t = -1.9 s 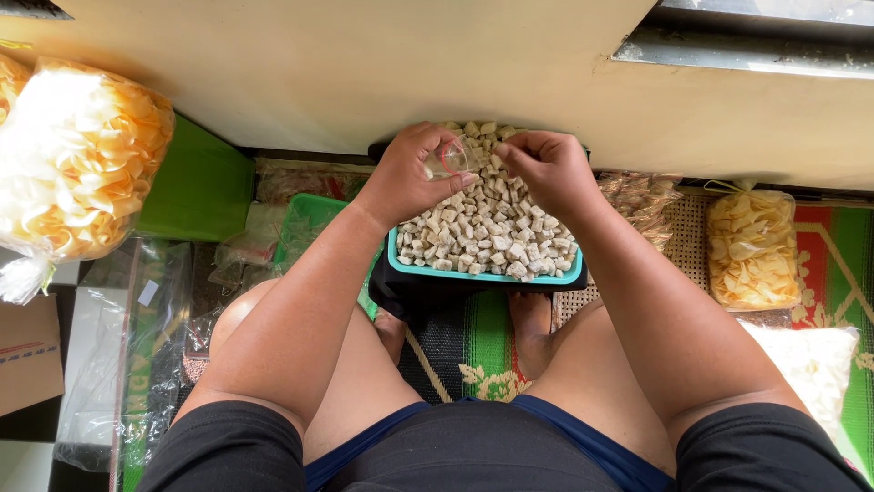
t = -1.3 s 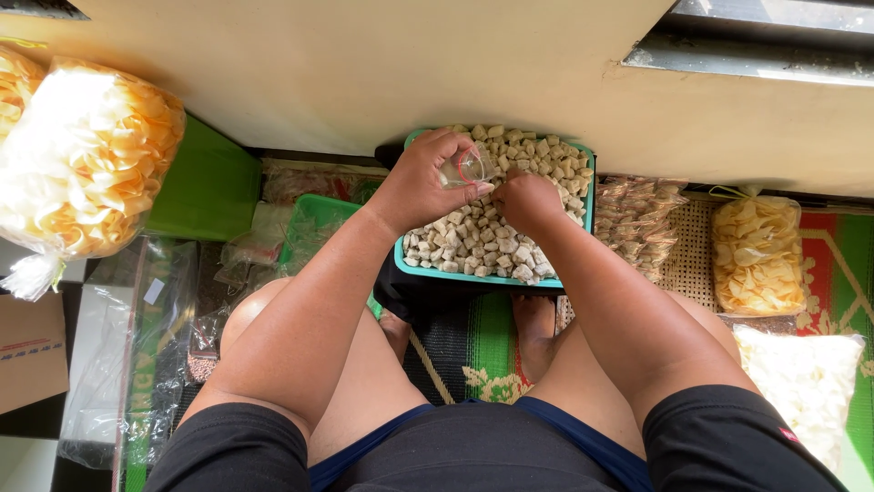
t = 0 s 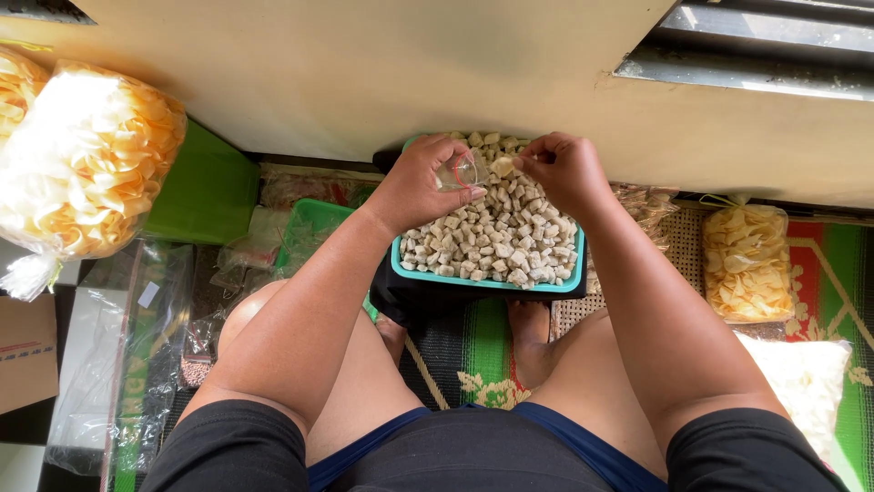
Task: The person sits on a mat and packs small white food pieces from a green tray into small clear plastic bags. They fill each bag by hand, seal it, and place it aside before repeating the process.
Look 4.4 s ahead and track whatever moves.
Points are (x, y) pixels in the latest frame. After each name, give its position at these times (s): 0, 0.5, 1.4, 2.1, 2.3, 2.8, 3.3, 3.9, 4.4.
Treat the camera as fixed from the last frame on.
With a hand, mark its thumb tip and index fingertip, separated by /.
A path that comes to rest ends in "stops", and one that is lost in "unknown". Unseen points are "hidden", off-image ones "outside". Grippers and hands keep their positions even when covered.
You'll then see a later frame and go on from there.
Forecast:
small clear plastic zip bag: (457, 171) (471, 177) (475, 202) (480, 212) (484, 211) (480, 202) (466, 182) (465, 182) (458, 181)
small white food piece: (501, 167) (508, 170) (471, 207) (473, 206) (474, 206) (475, 205) (451, 188) stops
left hand: (482, 193)/(473, 163) (499, 202)/(487, 167) (505, 225)/(500, 193) (504, 239)/(497, 206) (505, 240)/(498, 209) (511, 227)/(498, 182) (491, 202)/(478, 166) (489, 206)/(480, 164) (483, 204)/(474, 162)
right hand: (519, 170)/(522, 165) (526, 171)/(535, 169) (483, 187)/(485, 194) (480, 212)/(478, 212) (480, 217)/(477, 215) (499, 204)/(491, 209) (508, 192)/(503, 188) (498, 262)/(517, 252) (517, 217)/(519, 209)

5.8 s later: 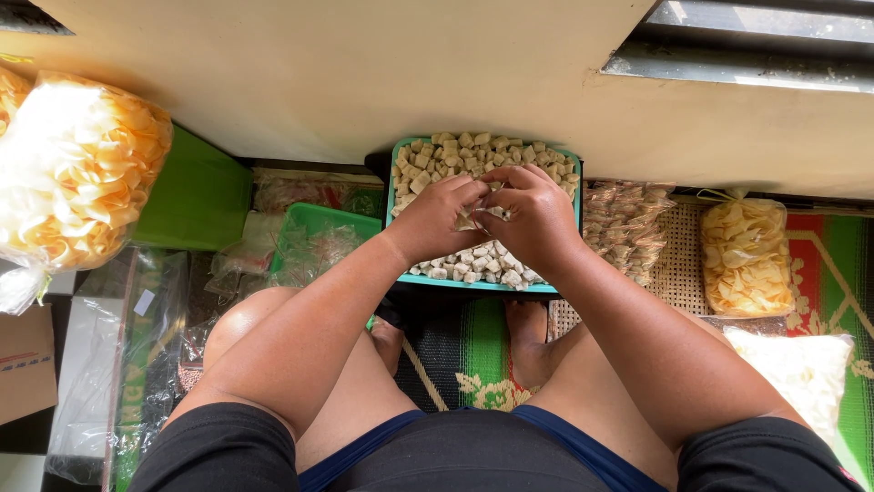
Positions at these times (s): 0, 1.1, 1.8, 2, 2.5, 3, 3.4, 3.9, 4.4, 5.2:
small clear plastic zip bag: (471, 215) (474, 213) (458, 196) (442, 179) (434, 178) (428, 180) (426, 180) (427, 173) (453, 184) (486, 196)
small white food piece: hidden hidden hidden hidden hidden hidden hidden (462, 178) (484, 176) hidden
left hand: (498, 234)/(497, 200) (493, 238)/(484, 210) (470, 211)/(460, 190) (455, 191)/(442, 172) (455, 192)/(441, 169) (450, 192)/(435, 170) (448, 192)/(431, 169) (447, 189)/(433, 162) (475, 202)/(461, 171) (496, 217)/(492, 183)
right hand: (481, 213)/(487, 208) (484, 213)/(476, 224) (500, 185)/(480, 189) (493, 195)/(478, 192) (443, 253)/(438, 247) (432, 257)/(440, 244) (435, 249)/(432, 235) (463, 192)/(460, 177) (487, 189)/(492, 169) (478, 201)/(497, 195)

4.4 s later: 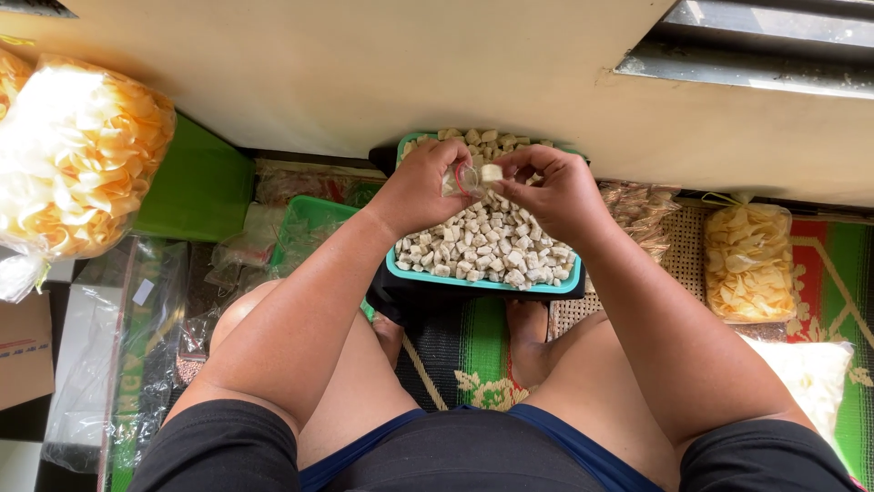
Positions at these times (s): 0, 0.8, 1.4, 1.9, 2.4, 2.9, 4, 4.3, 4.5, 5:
small clear plastic zip bag: (460, 180) (493, 193) (482, 195) (483, 211) (479, 212) (475, 207) (478, 212) (477, 213) (473, 217) (469, 219)
left hand: (481, 199)/(469, 167) (502, 216)/(499, 181) (500, 217)/(498, 187) (488, 214)/(483, 194) (476, 210)/(484, 203) (474, 222)/(482, 195) (482, 219)/(478, 206) (473, 214)/(478, 204) (474, 215)/(474, 209) (476, 224)/(478, 201)
right hand: (494, 186)/(500, 167) (484, 199)/(504, 192) (482, 194)/(485, 190) (504, 200)/(494, 192) (503, 203)/(494, 198) (503, 196)/(493, 196) (506, 201)/(503, 212) (503, 202)/(497, 214) (499, 208)/(498, 219) (497, 210)/(494, 224)

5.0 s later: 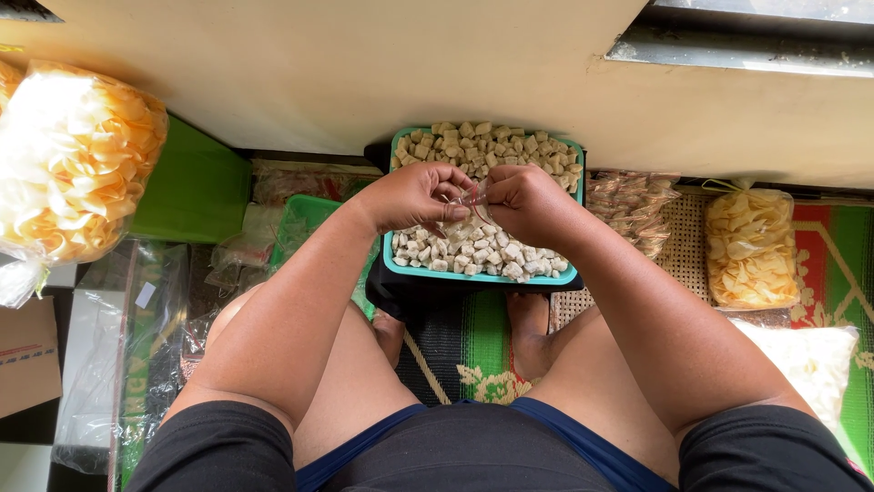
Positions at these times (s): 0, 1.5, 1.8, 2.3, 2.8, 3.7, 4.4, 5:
small clear plastic zip bag: (464, 210) (455, 199) (456, 210) (463, 187) (450, 173) (452, 183) (457, 201) (463, 213)
left hand: (471, 216)/(473, 193) (474, 223)/(471, 214) (465, 245)/(459, 228) (481, 213)/(481, 179) (473, 186)/(460, 160) (469, 203)/(468, 172) (468, 224)/(476, 188) (482, 238)/(488, 204)
right hand: (493, 201)/(489, 215) (465, 224)/(463, 212) (469, 228)/(474, 226) (471, 203)/(479, 201) (494, 162)/(495, 165) (559, 216)/(558, 213) (526, 185)/(523, 178) (483, 218)/(478, 213)

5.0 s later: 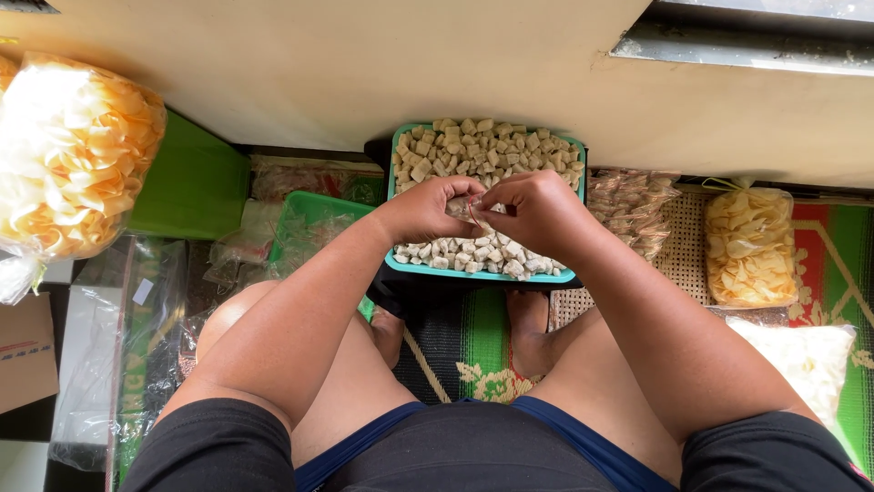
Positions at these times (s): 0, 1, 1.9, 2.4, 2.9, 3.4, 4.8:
small clear plastic zip bag: (464, 209) (462, 197) (462, 197) (456, 180) (452, 176) (446, 180) (466, 207)
left hand: (483, 234)/(490, 200) (485, 220)/(488, 188) (489, 221)/(487, 196) (475, 202)/(474, 176) (473, 200)/(472, 163) (469, 205)/(468, 162) (489, 232)/(492, 201)
right hand: (484, 214)/(480, 208) (485, 205)/(475, 206) (484, 202)/(466, 205) (511, 172)/(493, 170) (513, 220)/(506, 217) (504, 222)/(504, 213) (474, 201)/(485, 212)

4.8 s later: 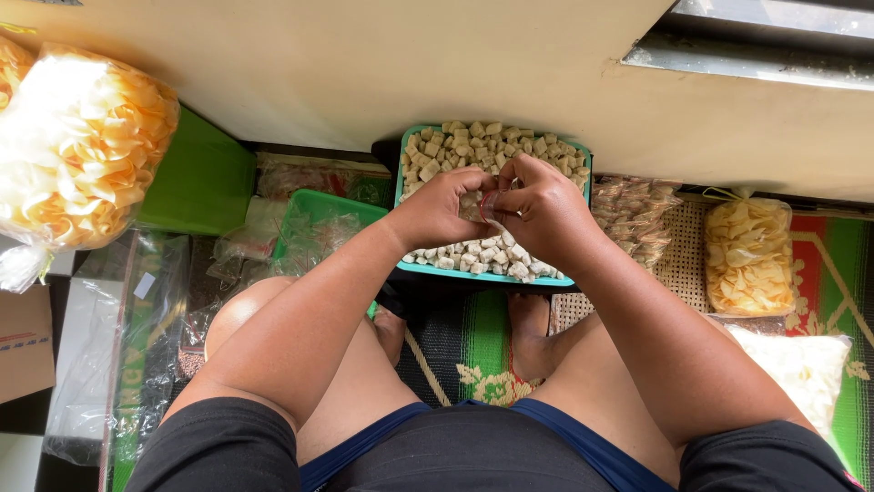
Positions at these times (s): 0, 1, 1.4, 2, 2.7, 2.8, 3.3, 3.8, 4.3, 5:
small clear plastic zip bag: (478, 205) (460, 176) (454, 175) (436, 173) (466, 176) (469, 177) (483, 200) (472, 199) (471, 195) (459, 162)
small white food piece: hidden hidden hidden hidden (504, 169) (505, 172) (483, 186) (471, 187) hidden hidden
left hand: (500, 231)/(504, 200) (480, 201)/(478, 164) (476, 197)/(472, 161) (459, 193)/(456, 156) (485, 204)/(483, 160) (489, 204)/(488, 161) (506, 225)/(501, 193) (493, 221)/(488, 185) (494, 216)/(489, 189) (477, 176)/(472, 147)
right hand: (487, 200)/(497, 211) (508, 187)/(501, 179) (477, 227)/(471, 226) (474, 220)/(478, 216) (510, 170)/(516, 166) (510, 174)/(515, 166) (496, 189)/(495, 192) (490, 189)/(490, 187) (492, 185)/(489, 194) (502, 199)/(500, 190)

